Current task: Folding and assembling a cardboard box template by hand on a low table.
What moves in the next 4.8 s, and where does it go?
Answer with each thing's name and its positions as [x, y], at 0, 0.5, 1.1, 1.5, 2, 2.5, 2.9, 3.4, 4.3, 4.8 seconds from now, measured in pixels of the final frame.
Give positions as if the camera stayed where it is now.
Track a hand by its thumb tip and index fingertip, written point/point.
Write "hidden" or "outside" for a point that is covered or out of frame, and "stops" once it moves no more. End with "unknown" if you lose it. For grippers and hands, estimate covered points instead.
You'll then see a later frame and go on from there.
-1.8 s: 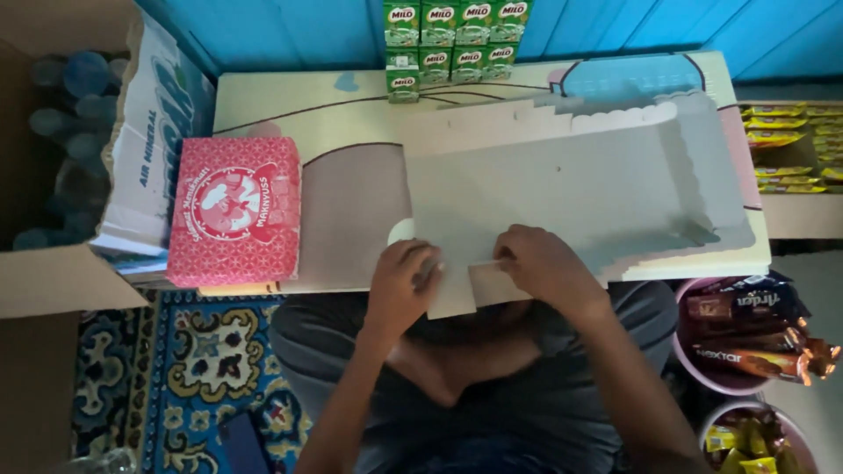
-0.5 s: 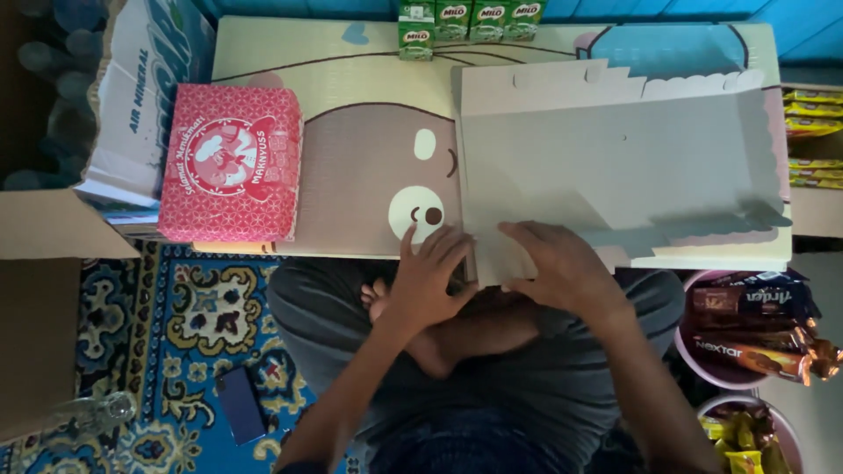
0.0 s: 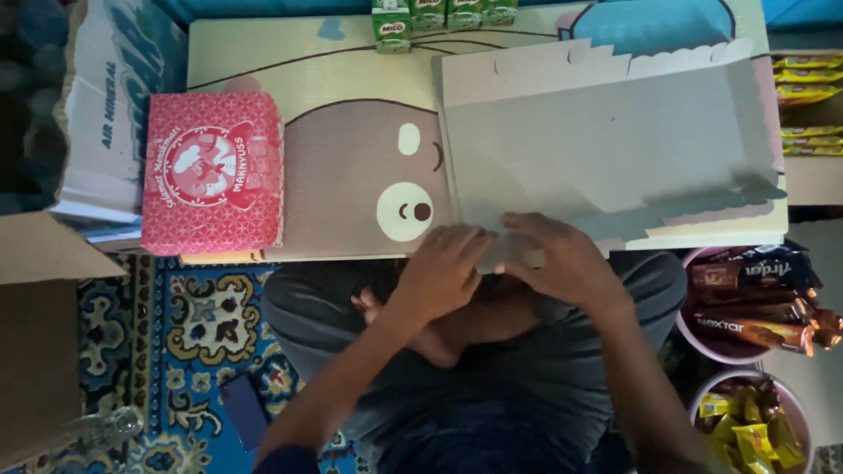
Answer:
left hand: [482, 270]/[491, 238] [469, 259]/[494, 231] [472, 234]/[485, 223] [487, 230]/[490, 223] [488, 225]/[486, 217] [487, 227]/[488, 223] [486, 226]/[485, 222] [478, 232]/[481, 219] [495, 234]/[498, 226] [494, 217]/[498, 218]
right hand: [501, 265]/[503, 215] [535, 244]/[538, 227] [542, 239]/[534, 219] stops

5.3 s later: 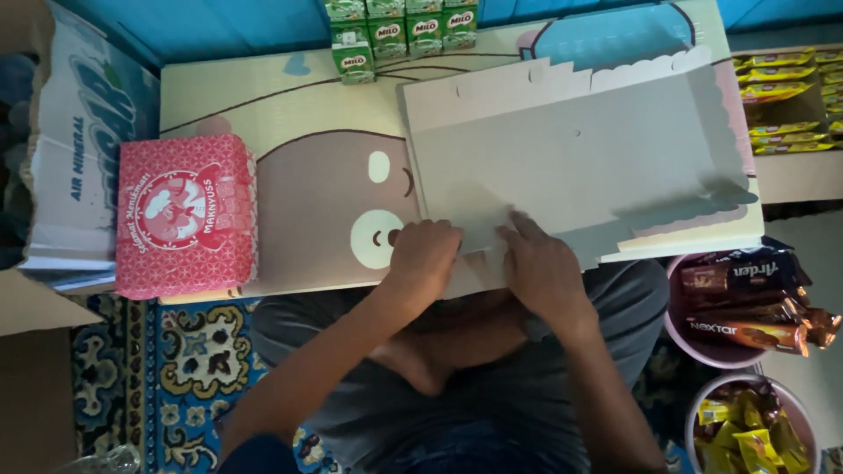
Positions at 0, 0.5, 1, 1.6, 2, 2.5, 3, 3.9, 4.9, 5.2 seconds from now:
grey cardboard box template with pink patterned underside: [570, 169] [569, 168] [566, 168] [567, 169] [568, 173] [569, 174] [572, 170] [536, 183] stops
left hand: [446, 254]/[448, 249] [444, 248]/[442, 240] [463, 252]/[468, 251] [444, 258]/[450, 257] [434, 253]/[439, 239] [473, 292]/[480, 243] [492, 270]/[491, 260] [438, 246]/[437, 251] [462, 257]/[467, 243] [455, 256]/[455, 251]
right hand: [514, 251]/[503, 233] [514, 250]/[502, 230] [515, 252]/[502, 233] [515, 251]/[500, 232] [514, 253]/[502, 234] [563, 252]/[545, 230] [627, 254]/[602, 232] [569, 229]/[572, 220] [647, 230]/[648, 222] [649, 232]/[645, 219]

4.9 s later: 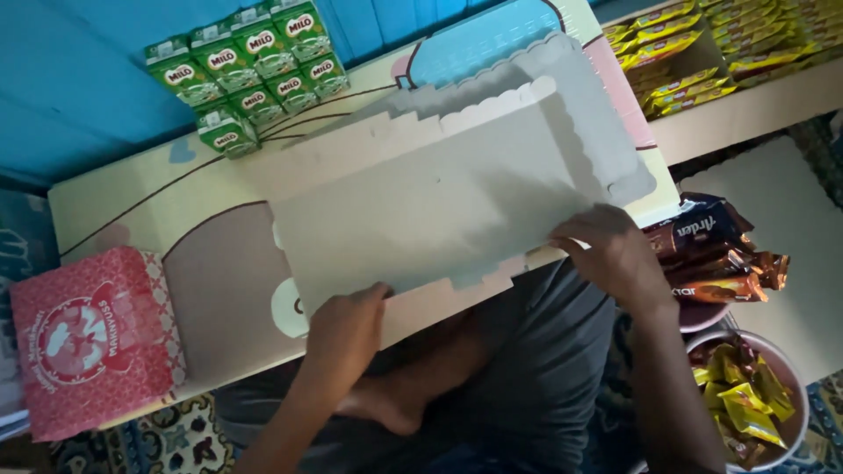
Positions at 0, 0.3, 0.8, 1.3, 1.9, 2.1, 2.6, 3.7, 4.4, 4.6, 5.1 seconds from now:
grey cardboard box template with pink patterned underside: [432, 217] [431, 217] [421, 214] [417, 218] [423, 220] [426, 225] [403, 248] [414, 229] [413, 224] stops
left hand: [379, 311]/[384, 293] [372, 311]/[373, 304] [337, 339]/[345, 309] [330, 325]/[332, 314] [322, 352]/[322, 328] [317, 365]/[316, 347] [311, 353]/[294, 317] [313, 273]/[259, 241] [302, 240]/[248, 206] [305, 238]/[249, 200] [303, 240]/[242, 203]
right hand: [554, 240]/[551, 233] [553, 244]/[545, 234] [595, 231]/[588, 220] [589, 227]/[579, 214] [610, 217]/[598, 208] [607, 215]/[598, 206] [412, 246]/[396, 216] [316, 242]/[306, 188] [307, 241]/[299, 191] [310, 239]/[299, 192] [313, 237]/[298, 192]

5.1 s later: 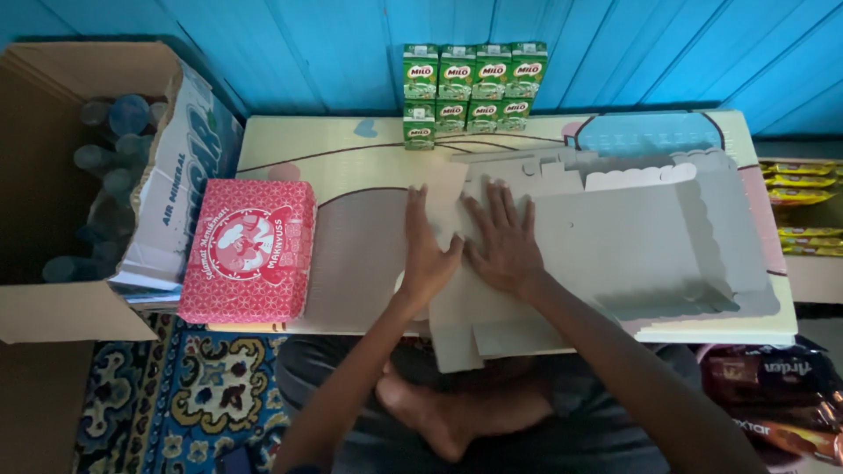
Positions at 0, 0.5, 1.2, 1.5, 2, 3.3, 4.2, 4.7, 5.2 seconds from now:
left hand: [458, 239]/[425, 189] [491, 351]/[461, 296] [496, 351]/[453, 296] [473, 309]/[431, 256] [484, 261]/[457, 217] [489, 193]/[458, 170] [493, 211]/[472, 180] [468, 237]/[464, 205] [487, 287]/[458, 245]

